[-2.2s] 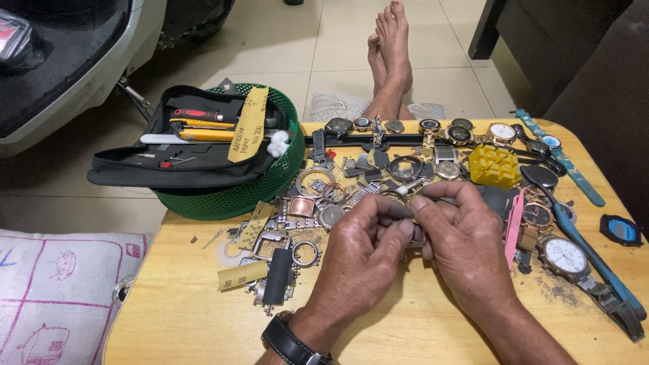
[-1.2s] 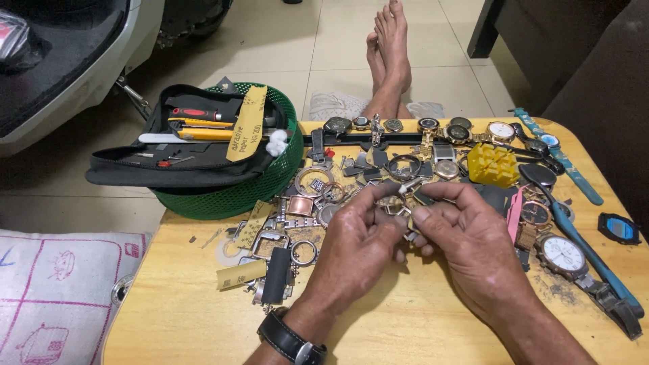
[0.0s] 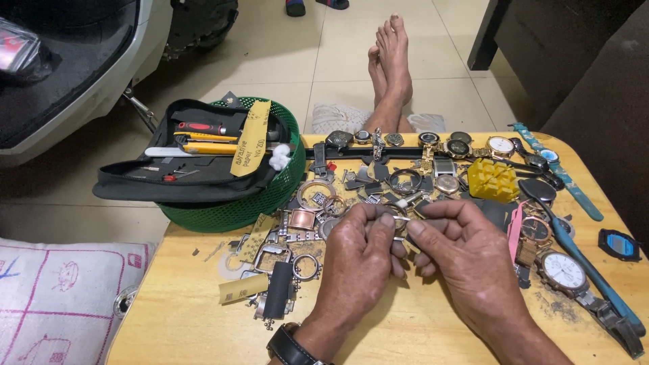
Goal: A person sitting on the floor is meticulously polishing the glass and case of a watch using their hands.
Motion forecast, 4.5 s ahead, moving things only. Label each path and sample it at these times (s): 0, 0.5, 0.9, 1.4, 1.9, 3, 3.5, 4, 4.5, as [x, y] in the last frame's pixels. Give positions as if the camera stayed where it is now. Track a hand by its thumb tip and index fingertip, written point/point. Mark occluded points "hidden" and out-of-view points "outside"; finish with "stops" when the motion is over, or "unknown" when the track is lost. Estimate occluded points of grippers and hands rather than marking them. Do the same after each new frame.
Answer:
small silver rectangular watch case: [400, 229] [407, 233] [400, 231] [403, 232] [409, 234] [411, 239] [411, 237] [401, 232] [404, 232]
left hand: [392, 224]/[398, 219] [400, 228]/[405, 224] [394, 225]/[401, 218] [396, 228]/[402, 222] [399, 228]/[405, 225] [401, 233]/[408, 231] [401, 233]/[407, 229] [394, 225]/[399, 223] [399, 229]/[399, 229]
right hand: [419, 231]/[425, 212] [420, 225]/[424, 212] [409, 234]/[417, 210] [417, 227]/[422, 205] [425, 219]/[429, 207] [419, 221]/[419, 211] [424, 218]/[423, 206] [414, 233]/[419, 206] [418, 233]/[423, 207]

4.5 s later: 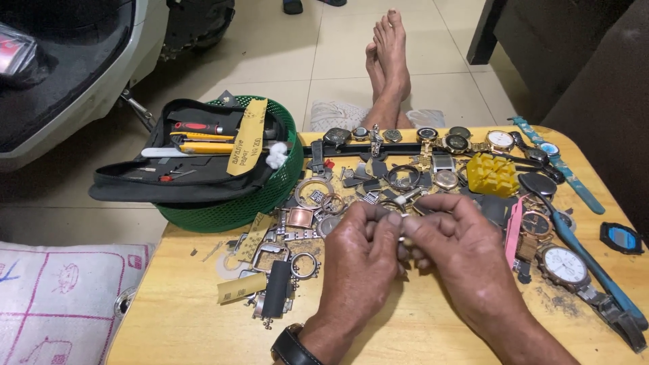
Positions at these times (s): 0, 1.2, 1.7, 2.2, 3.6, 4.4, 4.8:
left hand: [397, 226]/[397, 225] [396, 237]/[405, 217] [401, 234]/[410, 218] [394, 229]/[403, 216] [399, 233]/[406, 216] [408, 237]/[413, 243] [404, 236]/[414, 229]
right hand: [416, 229]/[420, 203] [415, 225]/[425, 202] [425, 217]/[429, 195] [413, 221]/[416, 215] [419, 225]/[426, 200] [425, 214]/[430, 202] [420, 223]/[425, 200]

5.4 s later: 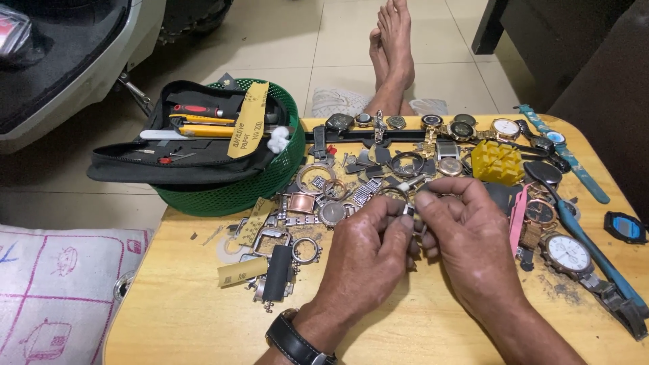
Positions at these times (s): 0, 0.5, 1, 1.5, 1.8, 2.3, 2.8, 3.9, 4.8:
left hand: [408, 225]/[416, 224] [410, 225]/[416, 223] [403, 219]/[410, 210] [409, 223]/[416, 219] [408, 224]/[416, 222] [399, 220]/[407, 199] [401, 214]/[404, 214] [404, 218]/[412, 210] [399, 220]/[411, 209]

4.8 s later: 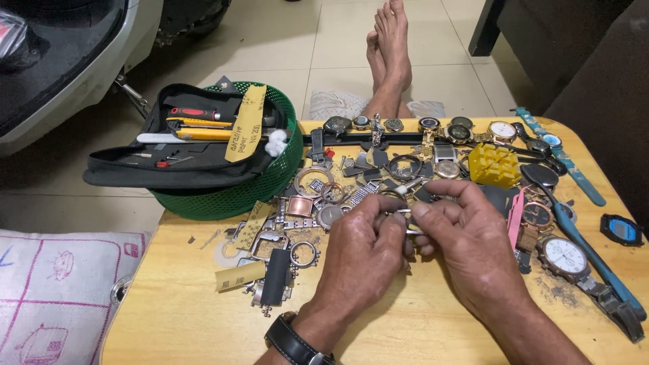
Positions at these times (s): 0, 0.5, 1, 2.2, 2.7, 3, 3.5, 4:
small folded piece of sandpaper: [420, 197] [418, 197] [413, 200] [419, 216] [421, 198] [422, 197] [415, 209] [418, 200]
left hand: [397, 223]/[409, 211] [397, 221]/[407, 218] [403, 223]/[411, 223] [406, 226]/[417, 204] [404, 224]/[410, 202] [404, 225]/[411, 219] [407, 230]/[415, 225] [400, 222]/[403, 217]

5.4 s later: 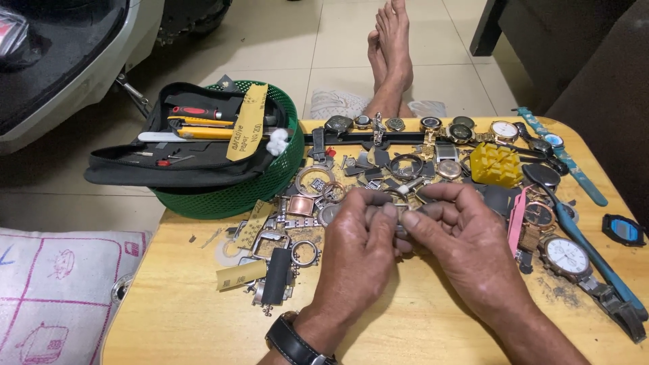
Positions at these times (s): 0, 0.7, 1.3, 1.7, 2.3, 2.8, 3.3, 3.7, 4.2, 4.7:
small silver rectangular watch case: [401, 219] [407, 219] [411, 223] [412, 225] [414, 225] [409, 224] [409, 221] [413, 221] [407, 218] [406, 222]
left hand: [393, 216]/[394, 201] [398, 216]/[402, 207] [403, 219]/[406, 210] [405, 221]/[405, 213] [406, 219]/[408, 215] [403, 219]/[404, 199] [400, 217]/[400, 214] stops
right hand: [415, 223]/[423, 191] [421, 214]/[411, 198] [424, 208]/[422, 191] [423, 203]/[423, 192] [424, 204]/[425, 191] [421, 215]/[426, 192] [424, 213]/[426, 196] [425, 211]/[428, 195] [413, 229]/[423, 192] [420, 212]/[425, 196]

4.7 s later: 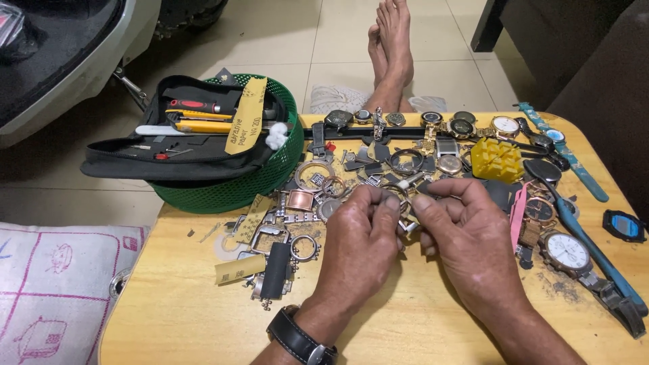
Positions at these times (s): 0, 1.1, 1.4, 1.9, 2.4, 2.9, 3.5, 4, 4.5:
small silver rectangular watch case: [407, 218] [421, 229] [421, 229] [411, 223] [411, 220] [410, 220] [407, 219] [414, 224] [407, 218]
left hand: [397, 210]/[399, 209] [406, 224]/[408, 192] [406, 226]/[407, 190] [397, 219]/[392, 183] [396, 215]/[389, 180] stops

